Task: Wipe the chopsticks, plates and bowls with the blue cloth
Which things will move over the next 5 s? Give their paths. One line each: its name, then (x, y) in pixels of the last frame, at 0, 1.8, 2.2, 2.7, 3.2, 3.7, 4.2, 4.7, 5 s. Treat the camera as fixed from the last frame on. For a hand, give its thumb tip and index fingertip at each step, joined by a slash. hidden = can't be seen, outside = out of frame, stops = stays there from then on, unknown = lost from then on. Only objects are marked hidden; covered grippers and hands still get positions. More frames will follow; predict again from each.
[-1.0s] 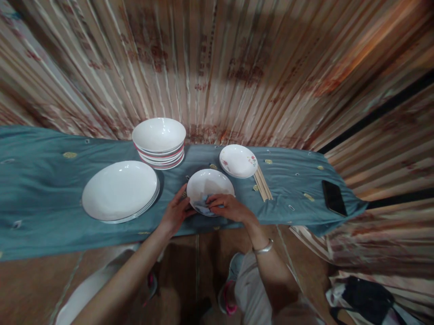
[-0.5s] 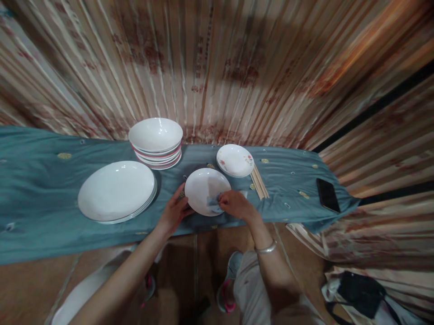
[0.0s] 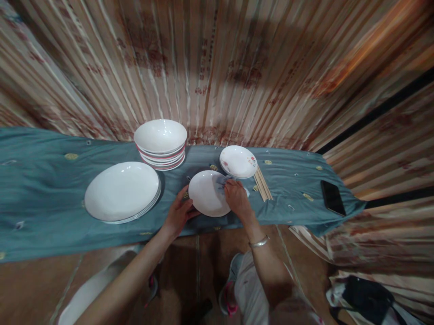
blue cloth: hidden (198, 216) (220, 215) (227, 201) (224, 184) (208, 175) (188, 182) (186, 201) (201, 215)
left hand: (195, 199)/(190, 186) (195, 198)/(196, 185) (197, 205)/(191, 186) (197, 205)/(190, 187) (196, 208)/(189, 190) (196, 209)/(190, 192) (195, 210)/(188, 193) (195, 212)/(192, 200) (197, 213)/(193, 192)

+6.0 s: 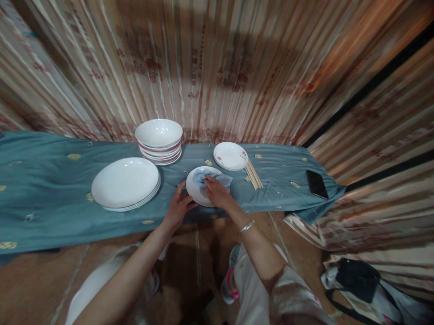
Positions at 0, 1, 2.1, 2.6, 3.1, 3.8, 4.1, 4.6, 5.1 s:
blue cloth: (203, 181) (225, 190) (245, 168) (195, 169) (188, 161) (208, 185) (210, 185) (213, 187) (206, 188)
small white plate: (206, 186) (207, 186) (213, 175) (203, 173) (198, 175) (192, 177) (194, 181) (197, 184) (198, 185)
left hand: (195, 196)/(188, 181) (190, 194)/(187, 180) (207, 183)/(207, 183) (192, 178)/(191, 176) unknown
right hand: (205, 188)/(200, 181) (229, 195)/(225, 193) (251, 167)/(248, 166) (198, 179)/(197, 166) (192, 172)/(189, 156) (215, 171)/(214, 164) (217, 173)/(215, 166) (214, 184)/(215, 173) (208, 199)/(208, 184)

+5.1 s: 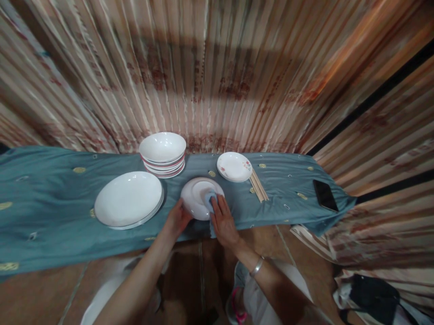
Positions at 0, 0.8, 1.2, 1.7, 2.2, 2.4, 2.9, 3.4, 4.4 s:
blue cloth: (210, 202) (180, 197) (182, 186) (204, 181) (216, 185) (220, 189) (219, 205) (205, 212) (178, 197)
right hand: (212, 214)/(212, 197) (187, 206)/(179, 197) (185, 190)/(182, 185) (201, 179)/(201, 178) (216, 184)/(214, 183) (218, 193)/(219, 185) (214, 212)/(223, 200) (214, 232)/(205, 215) (181, 204)/(177, 200)

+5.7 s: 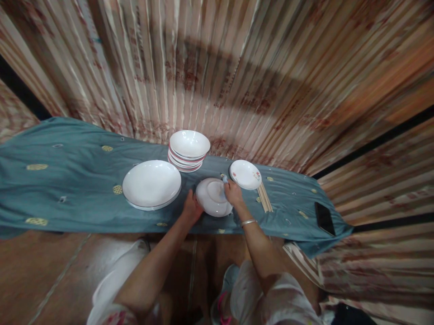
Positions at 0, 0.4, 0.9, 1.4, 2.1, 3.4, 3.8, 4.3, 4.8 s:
blue cloth: (224, 182) (232, 188) (231, 201) (211, 198) (218, 183) (203, 187) (224, 184) (220, 200) (203, 195)
right hand: (228, 183)/(224, 184) (232, 193)/(231, 189) (222, 213)/(230, 201) (209, 213)/(211, 199) (214, 192)/(218, 182) (202, 192)/(201, 183) (223, 191)/(223, 182) (218, 210)/(223, 194) (205, 210)/(201, 196)

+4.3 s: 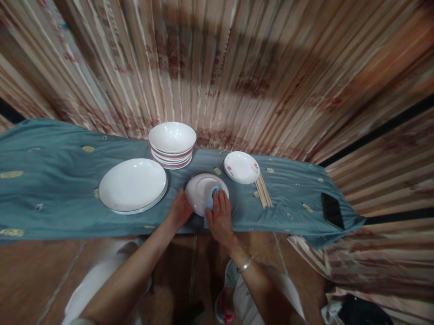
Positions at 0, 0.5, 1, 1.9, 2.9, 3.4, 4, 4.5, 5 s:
blue cloth: (211, 199) (192, 194) (191, 187) (221, 198) (241, 194) (245, 208) (248, 199) (245, 194) hidden
small white plate: (207, 194) (207, 194) (209, 194) (208, 193) (224, 181) (236, 177) (245, 171) (246, 167) (246, 164)
left hand: (184, 189)/(195, 184) (184, 190)/(193, 186) (185, 190)/(194, 184) (197, 189)/(197, 191) (199, 181)/(208, 186) (217, 188)/(211, 183) (228, 175)/(221, 170) (230, 168)/(225, 164) (232, 169)/(227, 163)
right hand: (209, 209)/(214, 192) (195, 210)/(190, 195) (192, 197)/(191, 185) (227, 195)/(222, 185) (242, 197)/(241, 188) (245, 193)/(243, 195) (250, 181)/(245, 190) (249, 179)/(240, 183) unknown

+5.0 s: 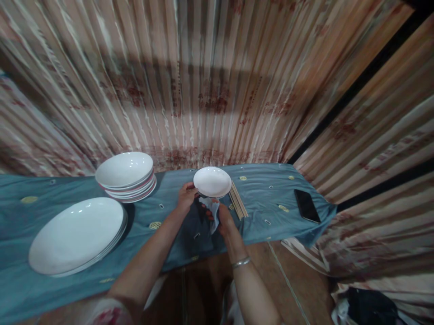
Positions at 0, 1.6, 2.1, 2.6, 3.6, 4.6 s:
blue cloth: hidden (130, 221) (127, 223) (134, 229) (195, 226) (181, 233)
large plain white plate: (77, 236) (80, 237) (82, 238) (76, 235) (159, 239) (171, 229)

